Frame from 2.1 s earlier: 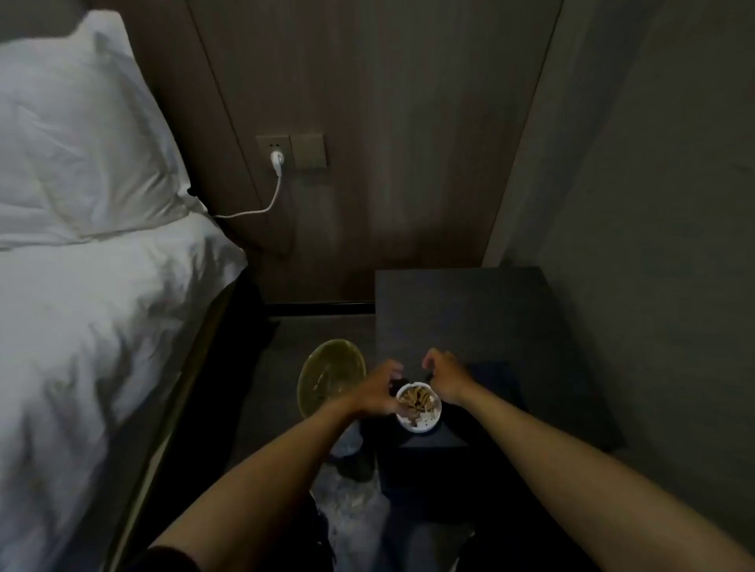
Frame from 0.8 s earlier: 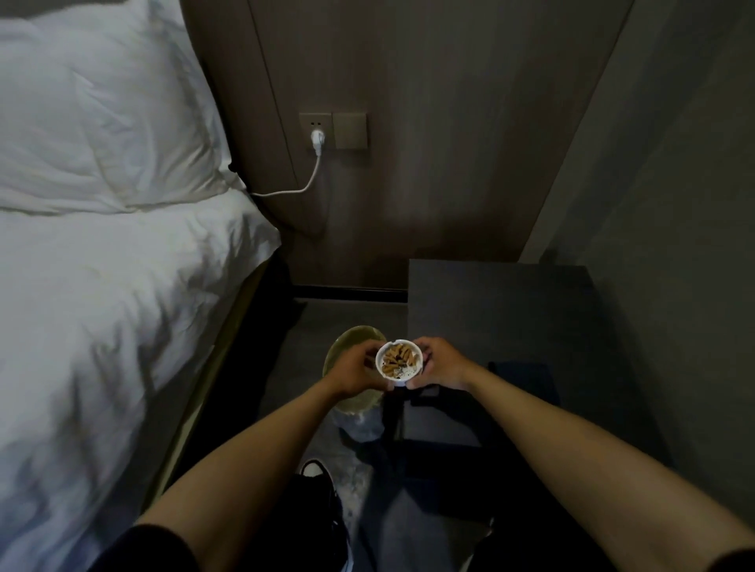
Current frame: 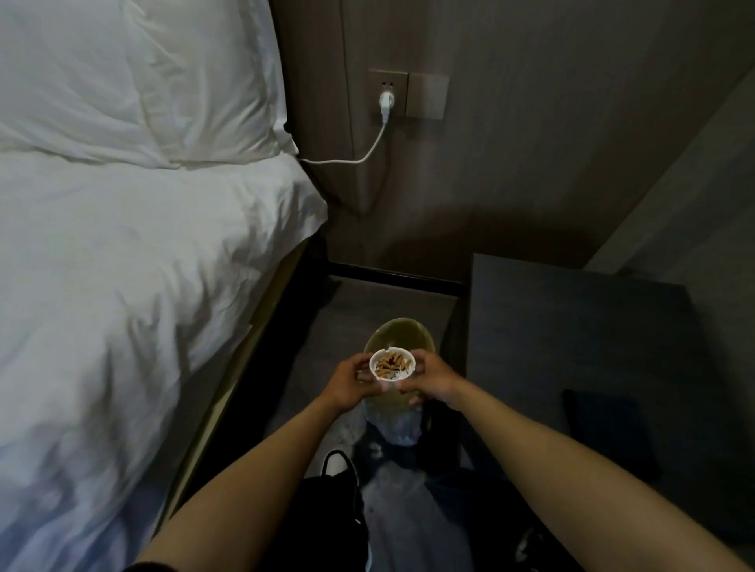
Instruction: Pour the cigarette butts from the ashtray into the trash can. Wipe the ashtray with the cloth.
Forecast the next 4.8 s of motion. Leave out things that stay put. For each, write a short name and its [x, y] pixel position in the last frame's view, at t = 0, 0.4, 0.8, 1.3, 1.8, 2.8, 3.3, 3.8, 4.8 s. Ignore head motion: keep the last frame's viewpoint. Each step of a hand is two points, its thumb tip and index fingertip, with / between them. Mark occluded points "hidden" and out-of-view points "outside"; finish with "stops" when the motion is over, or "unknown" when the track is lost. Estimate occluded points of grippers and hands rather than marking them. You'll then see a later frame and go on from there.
white round ashtray: [393, 364] [391, 374] [395, 383] [396, 377] [397, 381] [395, 348] [398, 371] [417, 336] [583, 404]
pile of cigarette butts: [393, 364] [392, 372] [395, 382] [393, 378] [390, 373] [394, 378] stops
left hand: [388, 393]/[377, 365] [381, 397]/[376, 374] [387, 399]/[384, 385] [394, 380]/[391, 377] [394, 385]/[393, 386] [392, 357]/[391, 355] [396, 374]/[393, 373] [411, 360]/[398, 335] [568, 435]/[550, 382]
right hand: [394, 388]/[402, 361] [392, 385]/[397, 372] [396, 389]/[401, 384] [396, 372]/[408, 374] [398, 377]/[408, 385] [398, 349]/[407, 350] [400, 366]/[408, 373] [421, 348]/[432, 327] [564, 432]/[591, 384]

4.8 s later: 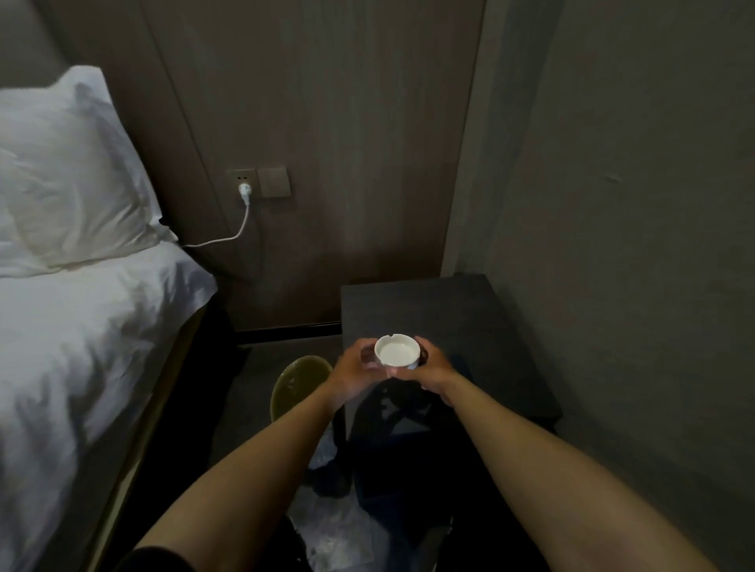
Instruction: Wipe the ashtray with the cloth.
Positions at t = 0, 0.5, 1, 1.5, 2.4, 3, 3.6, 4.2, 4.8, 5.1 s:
white round ashtray: [398, 351] [442, 358] [465, 361] [463, 362] [450, 354] [428, 344] [407, 345] [405, 347] [398, 352] [397, 349]
dark blue cloth: [446, 375] [446, 375] [434, 382] [436, 382] [439, 346] [419, 341] [401, 340] [395, 346] stops
left hand: [396, 376]/[383, 348] [431, 383]/[426, 353] [438, 376]/[421, 368] [431, 371]/[426, 369] [438, 353]/[441, 343] [425, 342]/[429, 343] [422, 339]/[424, 349] [418, 351]/[410, 361] [411, 360]/[401, 353] [411, 360]/[409, 345]
right hand: [391, 374]/[412, 342] [435, 380]/[447, 350] [453, 385]/[469, 355] [451, 384]/[467, 354] [428, 368]/[443, 343] [403, 359]/[414, 335] [415, 326]/[400, 338] [417, 325]/[401, 338] [400, 334]/[391, 344] [401, 324]/[390, 338]

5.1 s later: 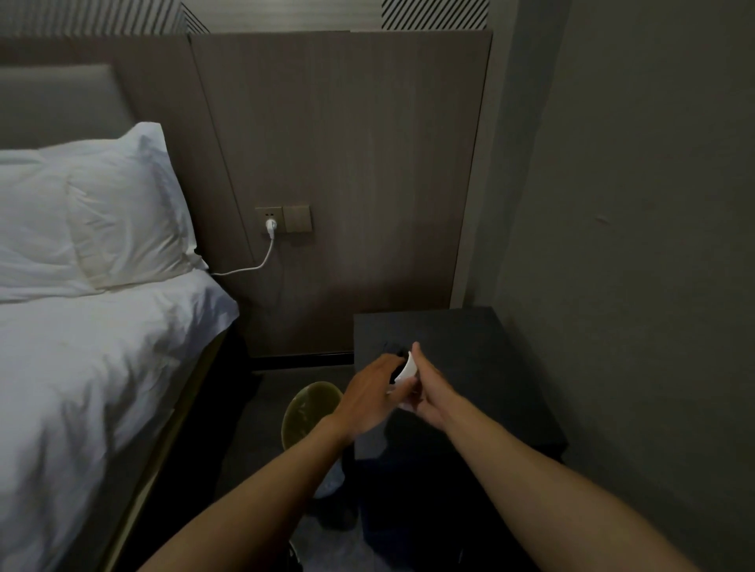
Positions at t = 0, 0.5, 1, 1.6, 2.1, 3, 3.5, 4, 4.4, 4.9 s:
white round ashtray: [405, 369] [410, 374] [414, 369] [404, 363] [408, 361] [410, 355] [422, 354] [435, 352] [424, 350] [427, 353]
dark blue cloth: [398, 364] [401, 370] [401, 362] [394, 356] [399, 352] [399, 395] [421, 366] [428, 355] [422, 366] [436, 369]
left hand: [417, 377]/[416, 364] [419, 380]/[422, 362] [416, 377]/[420, 366] [400, 343]/[406, 354] [412, 358]/[411, 349] [421, 331]/[406, 373] [413, 328]/[424, 355] [440, 374]/[432, 353] [427, 382]/[429, 366] [431, 391]/[446, 366]
right hand: [408, 345]/[398, 360] [413, 342]/[396, 366] [414, 349]/[408, 362] [412, 343]/[402, 356] [410, 338]/[403, 354] [414, 350]/[408, 351] [427, 357]/[414, 362] [437, 339]/[417, 348] [433, 336]/[416, 348] [436, 351]/[422, 355]

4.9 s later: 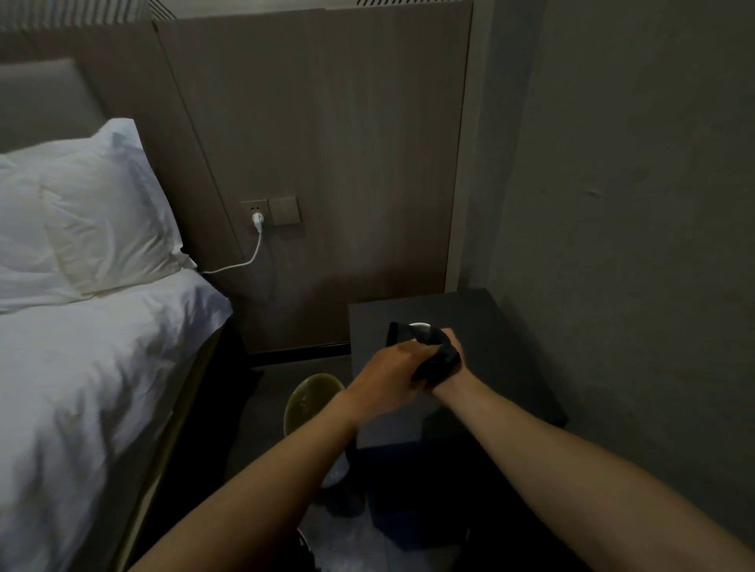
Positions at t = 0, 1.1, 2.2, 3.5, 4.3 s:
white round ashtray: [422, 339] [422, 340] [438, 346] [420, 317] [383, 329]
dark blue cloth: [432, 354] [434, 358] [433, 344] [392, 311] [373, 345]
left hand: [428, 376]/[442, 350] [424, 362]/[424, 345] [434, 365]/[434, 343] [403, 299]/[399, 304] [366, 309]/[378, 322]
right hand: [431, 335]/[417, 341] [433, 330]/[412, 342] [441, 328]/[419, 336] [404, 320]/[429, 308] [401, 319]/[389, 326]

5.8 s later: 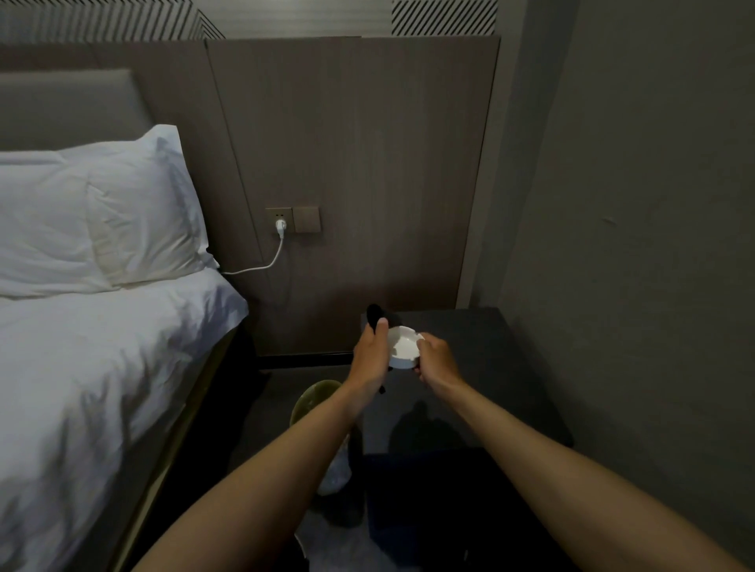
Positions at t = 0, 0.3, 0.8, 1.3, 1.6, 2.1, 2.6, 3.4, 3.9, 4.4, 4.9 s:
white round ashtray: [402, 347] [397, 361] [396, 357] [384, 352] [388, 364] [390, 371] [403, 359] [394, 386] [385, 362] [384, 377] [379, 397]
dark blue cloth: [379, 320] [377, 331] [369, 337] [359, 333] [374, 337] [387, 339] [379, 346] [382, 353] [359, 344] [376, 344] [390, 357]
left hand: [381, 320]/[386, 322] [392, 360]/[392, 347] [379, 347]/[377, 344] [366, 342]/[364, 331] [385, 338]/[388, 346] [378, 326]/[391, 351] [383, 347]/[382, 354] [397, 348]/[399, 365] [365, 346]/[368, 347] [378, 337]/[383, 352] [398, 346]/[396, 379]
right hand: [419, 338]/[407, 340] [410, 346]/[407, 349] [401, 339]/[404, 347] [394, 348]/[399, 345] [396, 348]/[393, 348] [403, 351]/[408, 352] [418, 349]/[422, 348] [397, 355]/[403, 361] [387, 366]/[394, 364] [399, 374]/[393, 383] [389, 374]/[404, 363]

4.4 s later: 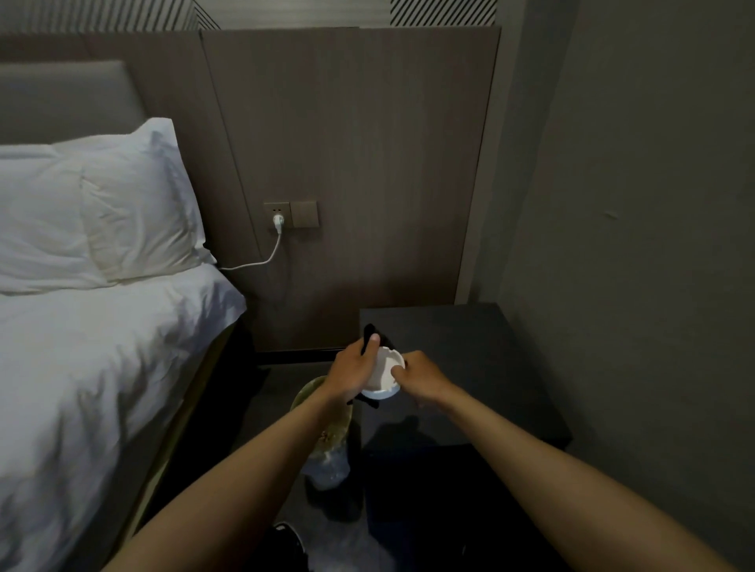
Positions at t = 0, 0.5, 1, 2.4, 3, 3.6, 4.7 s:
white round ashtray: [382, 373] [377, 393] [390, 376] [391, 373] [396, 331] [400, 338] [387, 346]
dark blue cloth: [374, 340] [388, 353] [372, 344] [395, 349] [392, 353] [387, 346] [374, 346]
left hand: [376, 333]/[381, 347] [396, 342]/[394, 375] [380, 344]/[382, 357] [382, 336]/[397, 345] [389, 340]/[386, 327] [388, 317]/[401, 335] [376, 311]/[393, 334]
right hand: [397, 370]/[391, 378] [387, 370]/[402, 359] [405, 374]/[407, 354] [393, 353]/[393, 360] [396, 325]/[383, 348] [391, 355]/[386, 348] [386, 379]/[389, 318]

